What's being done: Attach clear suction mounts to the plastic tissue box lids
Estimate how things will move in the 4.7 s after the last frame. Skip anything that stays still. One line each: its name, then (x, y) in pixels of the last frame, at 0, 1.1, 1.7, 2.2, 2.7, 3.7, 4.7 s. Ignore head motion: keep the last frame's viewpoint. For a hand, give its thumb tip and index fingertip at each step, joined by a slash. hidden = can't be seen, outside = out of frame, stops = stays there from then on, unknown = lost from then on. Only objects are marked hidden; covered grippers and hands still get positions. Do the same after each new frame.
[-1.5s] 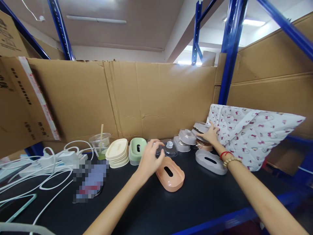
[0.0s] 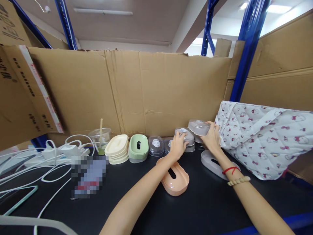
gray tissue box with clear mount: (199, 127) (189, 130) (190, 132) stops
gray tissue box with clear mount: (198, 138) (204, 137) (199, 122) (193, 122) stops
clear suction mount: hidden hidden hidden hidden (207, 141) (191, 124) (161, 145)
left hand: (186, 143)/(187, 136) (188, 144)/(186, 126) (191, 144)/(185, 125) (193, 144)/(183, 120) (194, 143)/(183, 120) (183, 139)/(177, 132) (151, 136)/(153, 139)
right hand: (195, 130)/(205, 123) (199, 144)/(201, 131) (197, 124)/(202, 118) (199, 123)/(203, 115) (201, 139)/(207, 142) (207, 121)/(198, 121) unknown

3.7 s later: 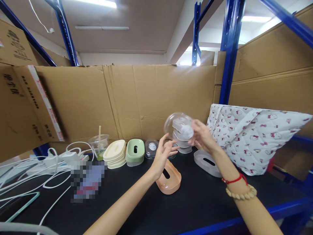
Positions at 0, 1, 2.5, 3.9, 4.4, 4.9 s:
clear suction mount: (179, 127) (152, 147) (146, 156) (148, 154) (146, 151) (144, 147)
left hand: (172, 140)/(169, 134) (145, 139)/(147, 142) (144, 139)/(143, 139) (147, 144)/(147, 142) (143, 140)/(144, 140) (139, 140)/(141, 140)

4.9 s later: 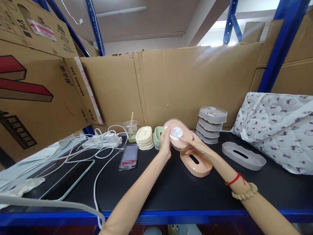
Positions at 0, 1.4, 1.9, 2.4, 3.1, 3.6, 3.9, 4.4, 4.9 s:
clear suction mount: (178, 133) hidden hidden (227, 132) stops
pink tissue box lid: (178, 135) hidden hidden (227, 135) stops
green tissue box lid: (158, 135) (158, 135) (158, 135) (165, 135) (166, 122) (169, 124) (157, 122) (134, 115) (153, 120)
left hand: (171, 126)/(172, 126) (169, 132)/(172, 133) (157, 137)/(153, 135) (156, 133)/(158, 134) (157, 127)/(156, 127) (163, 129)/(165, 125) (150, 126)/(153, 121) (146, 114)/(153, 115) (156, 120)/(153, 119)

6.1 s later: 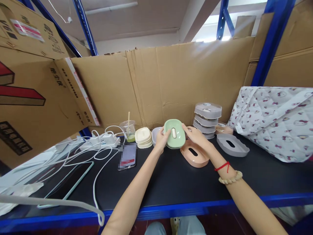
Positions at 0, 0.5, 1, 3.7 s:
green tissue box lid: (174, 133) (165, 131) (163, 133) (170, 130)
clear suction mount: (189, 133) (189, 133) (189, 133) (170, 126)
left hand: (173, 131)/(170, 127) (159, 127)/(153, 123) (157, 128)/(155, 124) (161, 124)/(160, 122)
right hand: (179, 127)/(182, 134) (181, 151)/(184, 142) (185, 152)/(183, 143) (174, 134)/(176, 125)

